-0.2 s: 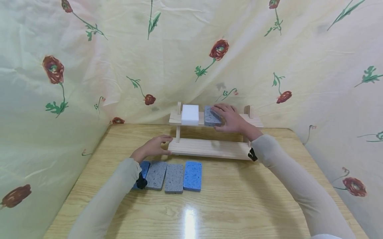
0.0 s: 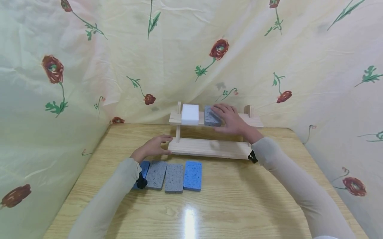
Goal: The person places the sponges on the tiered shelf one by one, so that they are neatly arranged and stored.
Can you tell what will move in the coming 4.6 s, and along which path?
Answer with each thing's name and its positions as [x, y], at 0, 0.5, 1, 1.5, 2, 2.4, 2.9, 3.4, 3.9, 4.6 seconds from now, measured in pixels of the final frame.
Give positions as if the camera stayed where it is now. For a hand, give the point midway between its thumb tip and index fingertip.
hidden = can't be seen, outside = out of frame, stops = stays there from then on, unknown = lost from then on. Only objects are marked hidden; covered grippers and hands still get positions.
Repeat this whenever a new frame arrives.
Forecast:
right hand: [218, 118] [213, 128] [207, 144] [205, 158] [203, 167] [203, 173] [202, 174] stops

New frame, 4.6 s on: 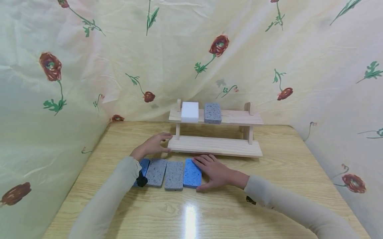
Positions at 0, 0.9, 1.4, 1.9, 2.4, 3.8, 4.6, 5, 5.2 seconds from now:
blue sponge: [193, 173] [193, 173] [194, 173] [196, 174] [200, 173] [211, 165] [214, 164] [216, 161] [217, 159]
right hand: [201, 174] [200, 174] [201, 174] [204, 173] [207, 173] [219, 165] [222, 164] [224, 162] [225, 159]

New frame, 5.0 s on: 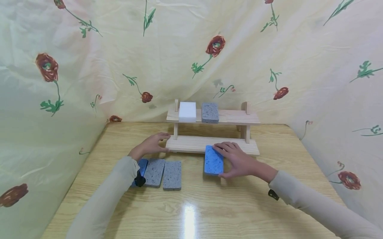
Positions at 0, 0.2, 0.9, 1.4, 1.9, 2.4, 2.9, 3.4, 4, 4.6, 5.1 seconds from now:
blue sponge: [214, 160] [215, 158] [217, 154] [221, 149] [224, 144] [226, 140] [229, 136] [231, 132] [233, 127] [234, 122] [234, 115]
right hand: [222, 161] [222, 158] [226, 155] [230, 150] [233, 146] [235, 142] [237, 138] [239, 134] [241, 129] [242, 124] [242, 118]

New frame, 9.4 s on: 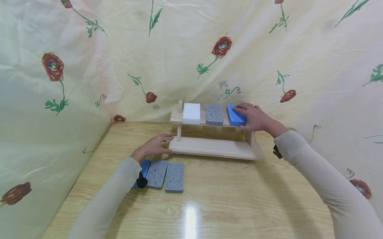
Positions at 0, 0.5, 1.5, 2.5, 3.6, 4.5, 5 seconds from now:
right hand: [242, 117] [242, 118] [227, 127] [196, 170] [186, 177] stops

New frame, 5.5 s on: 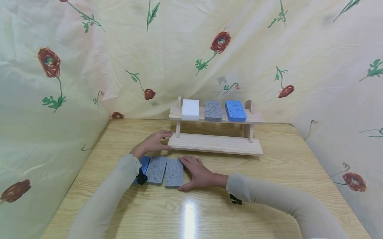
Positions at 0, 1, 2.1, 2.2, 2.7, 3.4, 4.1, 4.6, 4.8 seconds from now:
gray speckled sponge: [174, 173] [175, 174] [188, 171] [190, 170] [198, 161] [211, 152] [218, 150] [225, 148] [227, 147]
right hand: [184, 172] [185, 173] [198, 170] [200, 168] [209, 161] [223, 152] [230, 150] [236, 147] [238, 146]

